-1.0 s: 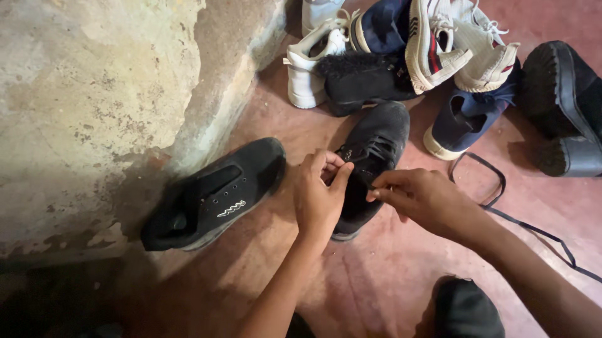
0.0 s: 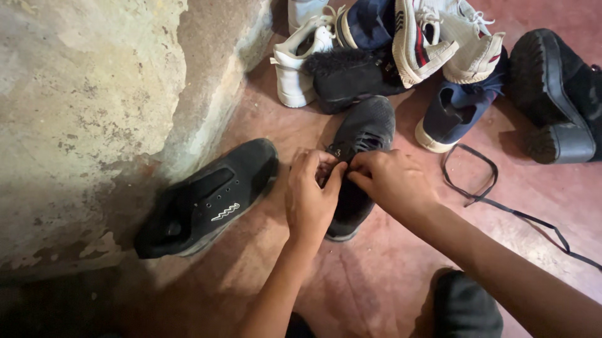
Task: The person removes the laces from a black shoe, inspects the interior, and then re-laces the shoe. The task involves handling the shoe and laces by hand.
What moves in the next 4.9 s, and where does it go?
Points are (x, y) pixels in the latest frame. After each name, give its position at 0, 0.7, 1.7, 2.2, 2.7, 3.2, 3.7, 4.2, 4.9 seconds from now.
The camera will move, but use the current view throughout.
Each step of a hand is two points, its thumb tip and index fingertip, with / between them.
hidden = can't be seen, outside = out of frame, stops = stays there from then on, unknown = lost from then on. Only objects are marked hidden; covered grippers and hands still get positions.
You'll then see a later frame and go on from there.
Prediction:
black sneaker with lace: (357, 165) (360, 168) (356, 165) (356, 171) (361, 172) (368, 177) (362, 186) (342, 177) (340, 187)
black shoelace: (365, 146) (391, 184) (352, 146) (323, 195) (356, 157) (354, 158) (364, 166) (375, 151) (339, 161)
left hand: (343, 163)/(333, 162) (332, 154)/(322, 160) (348, 144)/(338, 138) (251, 126)/(309, 93) (346, 163)/(337, 153) (349, 165)/(340, 160) (345, 180)/(337, 175) (313, 170)/(305, 168) (326, 181)/(317, 183)
right hand: (353, 175)/(354, 167) (442, 222)/(439, 220) (360, 235)/(351, 222) (365, 169)/(358, 147) (363, 154)/(365, 150) (366, 154)/(374, 163) (375, 169)/(380, 180) (481, 123)/(471, 139) (337, 180)/(341, 171)

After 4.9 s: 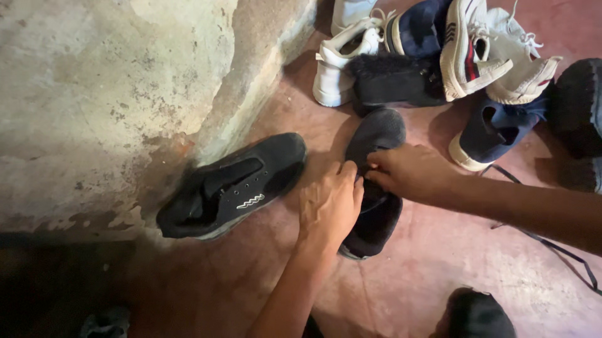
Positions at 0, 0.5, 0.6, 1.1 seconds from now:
black sneaker with lace: (373, 186) (366, 177) (367, 175) (389, 177)
black shoelace: (373, 160) (386, 167) (405, 169) (428, 214)
left hand: (361, 178)/(350, 179) (342, 175)/(341, 176) (339, 175)/(336, 174) (372, 178)/(358, 159)
right hand: (370, 178)/(374, 170) (393, 161)/(394, 177) (427, 138)/(422, 156) (412, 188)/(420, 178)

